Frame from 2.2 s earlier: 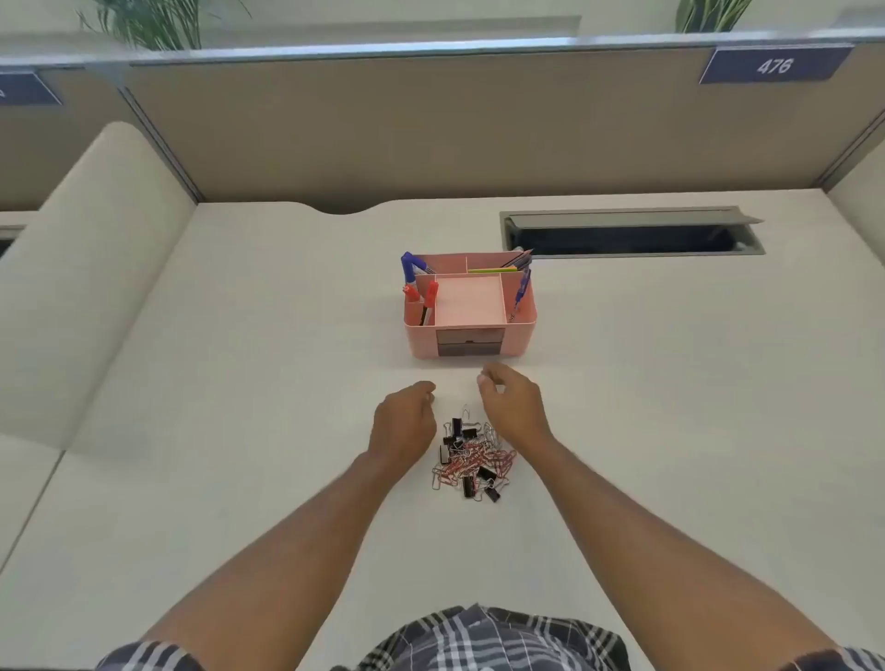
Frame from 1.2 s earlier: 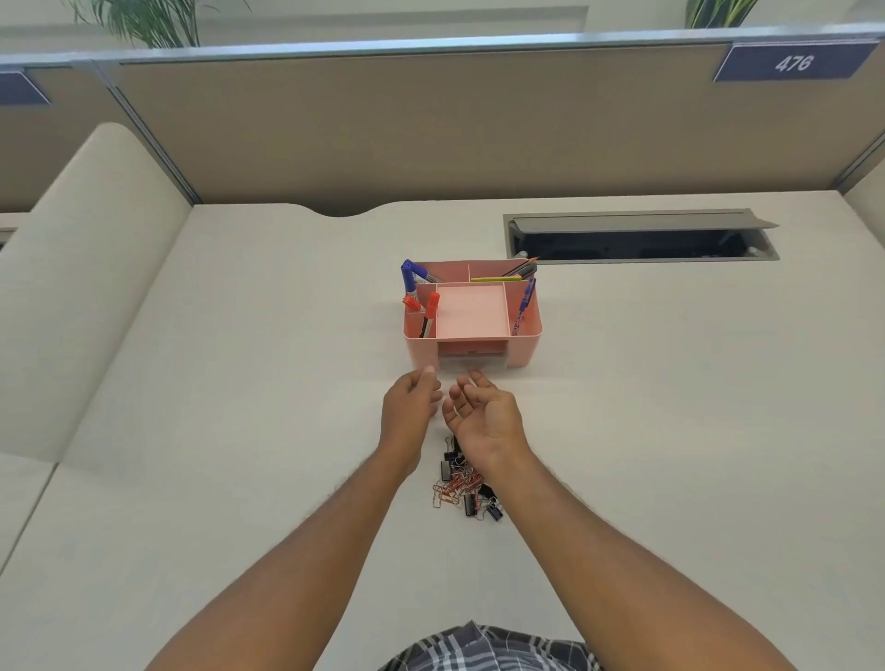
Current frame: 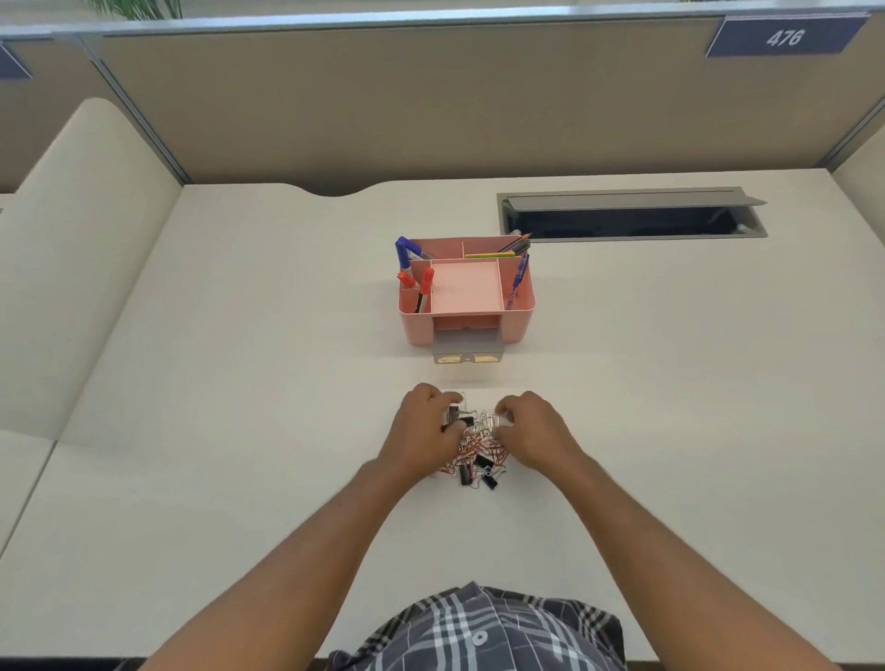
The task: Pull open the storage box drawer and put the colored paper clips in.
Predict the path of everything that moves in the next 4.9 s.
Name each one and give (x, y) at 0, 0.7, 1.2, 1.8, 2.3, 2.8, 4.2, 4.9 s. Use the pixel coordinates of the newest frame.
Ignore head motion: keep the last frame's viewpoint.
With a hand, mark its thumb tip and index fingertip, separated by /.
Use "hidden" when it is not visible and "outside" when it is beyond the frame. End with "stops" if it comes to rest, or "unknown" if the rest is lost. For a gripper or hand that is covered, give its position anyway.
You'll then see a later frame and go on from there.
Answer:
bunch of colored paper clips: (476, 444) (467, 447) (468, 372) (469, 344) stops
left hand: (461, 419)/(458, 396) (443, 423)/(444, 427) (442, 377)/(448, 377) (447, 363)/(452, 364) (458, 435)/(465, 427) (451, 425)/(454, 424) (460, 437)/(459, 420) (424, 444)/(434, 419)
right hand: (497, 429)/(499, 411) (488, 423)/(481, 424) (494, 379)/(488, 369) (502, 349)/(489, 341) (490, 432)/(480, 421) (495, 423)/(490, 428) (492, 427)/(482, 412) (453, 444)/(450, 417)

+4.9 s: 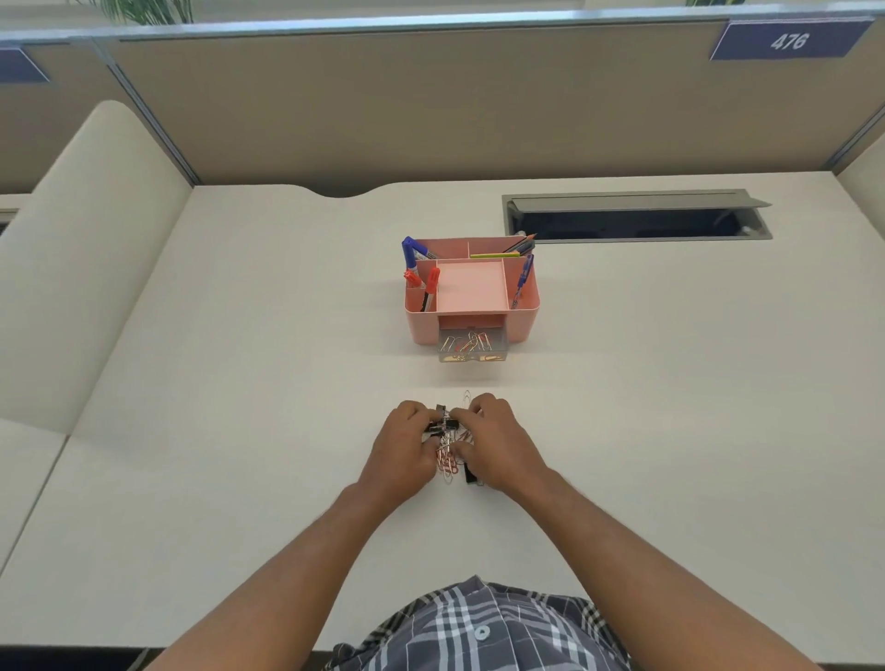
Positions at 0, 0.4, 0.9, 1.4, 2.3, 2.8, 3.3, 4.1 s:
black binder clip: (441, 412) (462, 411) stops
left hand: (429, 441)/(439, 416) (439, 435)/(450, 420) (467, 449)/(463, 445) (468, 442)/(465, 445) (450, 368)/(453, 372) (461, 329)/(473, 322) (434, 417)/(442, 404) (443, 414)/(445, 415)
right hand: (458, 441)/(455, 414) (485, 427)/(480, 425) (499, 436)/(500, 427) (495, 430)/(494, 434) (494, 371)/(492, 377) (490, 321)/(483, 324) (495, 415)/(461, 392) (486, 411)/(486, 409)

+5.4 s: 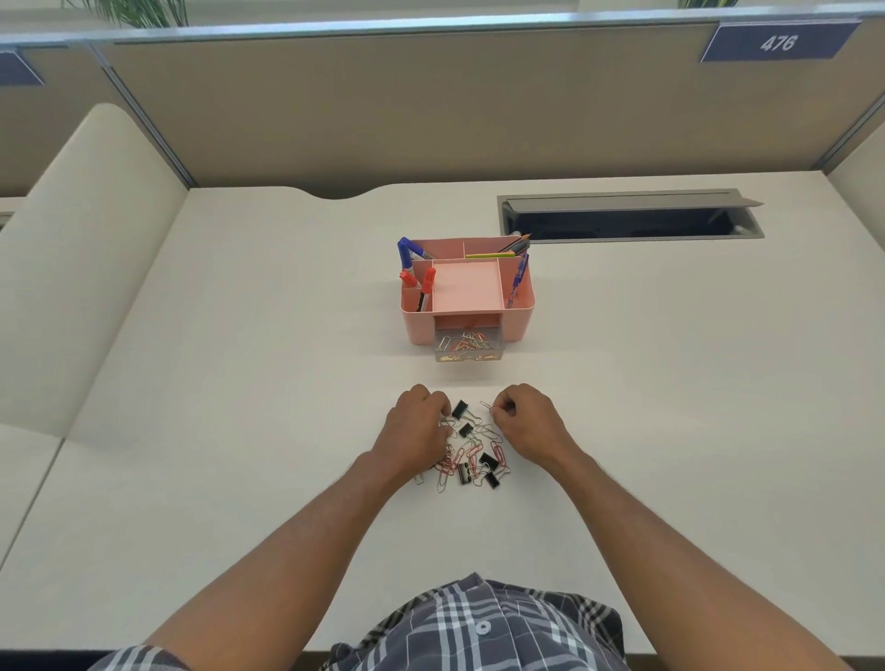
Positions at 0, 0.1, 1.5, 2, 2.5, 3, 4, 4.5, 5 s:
left hand: (449, 424)/(447, 411) (449, 425)/(448, 411) (438, 420)/(442, 420) (444, 330)/(453, 335) (422, 402)/(426, 391) (419, 435)/(426, 419) (433, 421)/(436, 422) (450, 358)/(453, 358) (449, 373)/(455, 373)
right hand: (498, 409)/(497, 419) (499, 409)/(498, 419) (499, 412)/(498, 422) (491, 329)/(482, 331) (482, 409)/(476, 399) (480, 424)/(474, 422) (512, 437)/(497, 438) (500, 354)/(488, 353) (495, 362)/(483, 366)

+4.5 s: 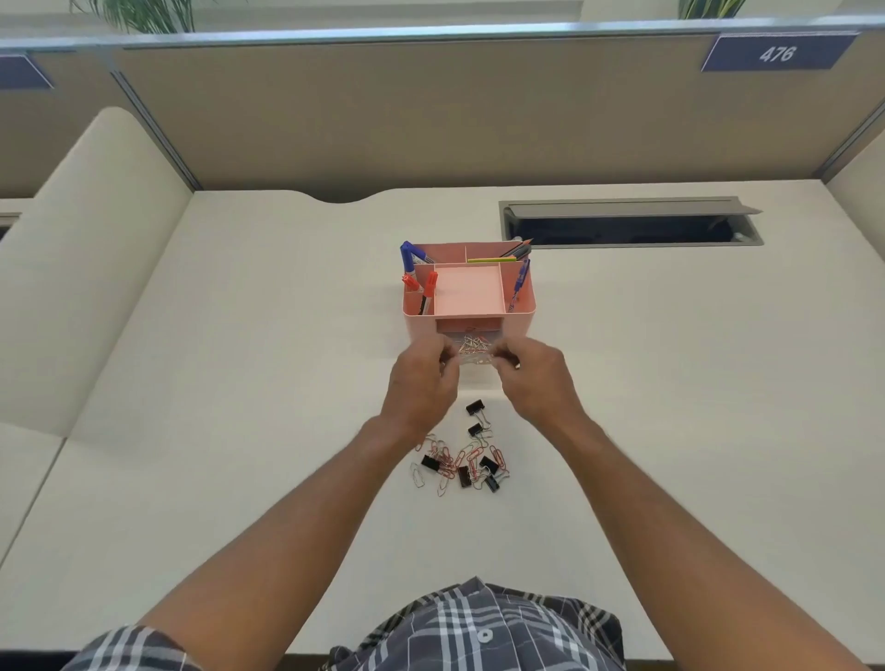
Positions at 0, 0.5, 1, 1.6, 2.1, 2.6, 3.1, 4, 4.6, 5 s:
small black binder clip: (474, 429) (474, 429) (467, 424) (458, 418) (447, 409) stops
left hand: (451, 361)/(454, 361) (450, 376)/(456, 376) (449, 431)/(463, 417) (457, 446)/(457, 445) (460, 443)/(460, 443) (450, 430)/(456, 426) (457, 434)/(459, 435) (454, 371)/(460, 373) (449, 380)/(453, 379) (441, 470)/(447, 455)
right hand: (501, 358)/(489, 356) (495, 365)/(484, 369) (504, 433)/(490, 428) (482, 444)/(483, 437) (481, 447)/(482, 443) (494, 435)/(489, 435) (494, 435)/(485, 436) (495, 376)/(490, 382) (484, 393)/(479, 392) (482, 458)/(475, 447)

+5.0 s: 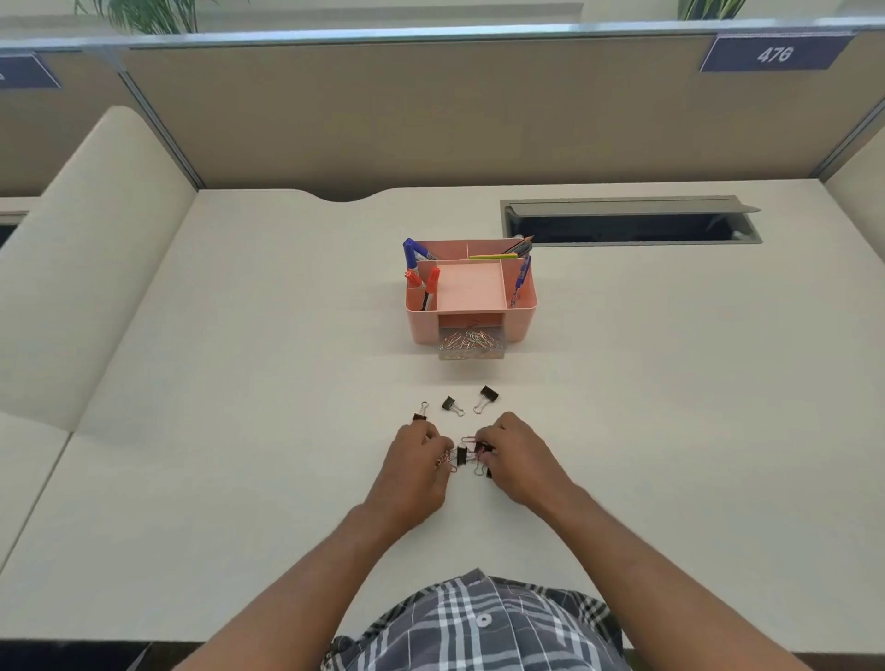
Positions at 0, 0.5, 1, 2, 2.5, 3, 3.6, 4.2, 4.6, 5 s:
small black binder clip: (448, 404) (448, 404) (448, 404) (448, 404) (448, 404) (448, 404) (448, 404) (448, 406) (467, 401) (467, 401)
left hand: (443, 463)/(449, 449) (445, 449)/(456, 437) (470, 457)/(468, 438) (463, 450)/(456, 434) (447, 440)/(447, 432) (453, 443)/(451, 436) (439, 457)/(448, 452) (439, 444)/(441, 441) (442, 433)/(444, 438) (445, 438)/(442, 437)
right hand: (483, 451)/(477, 440) (499, 439)/(489, 436) (489, 444)/(483, 440) (498, 375)/(487, 373) (496, 345)/(484, 345) (496, 442)/(492, 435) (497, 427)/(488, 433) (465, 427)/(470, 427) (478, 423)/(478, 430) (480, 428)/(476, 429)

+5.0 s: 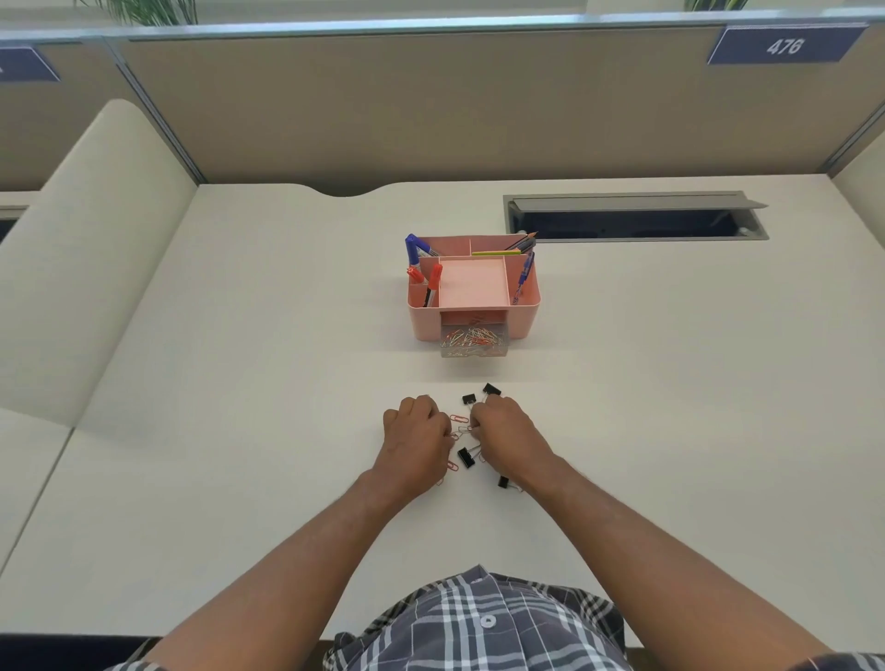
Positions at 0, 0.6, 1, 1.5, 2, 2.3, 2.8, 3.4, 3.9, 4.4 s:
left hand: (447, 435)/(444, 435) (439, 445)/(437, 442) (439, 436)/(439, 436) (439, 414)/(444, 422) (453, 334)/(460, 338) (438, 361)/(443, 359) (434, 438)/(438, 429) (434, 422)/(438, 428) (412, 413)/(425, 406) (438, 425)/(429, 427)
right hand: (482, 425)/(478, 427) (497, 431)/(480, 425) (498, 431)/(483, 429) (501, 436)/(484, 431) (498, 326)/(488, 326) (497, 338)/(484, 340) (498, 430)/(492, 431) (470, 425)/(463, 418) (460, 426)/(466, 432) (466, 424)/(471, 430)

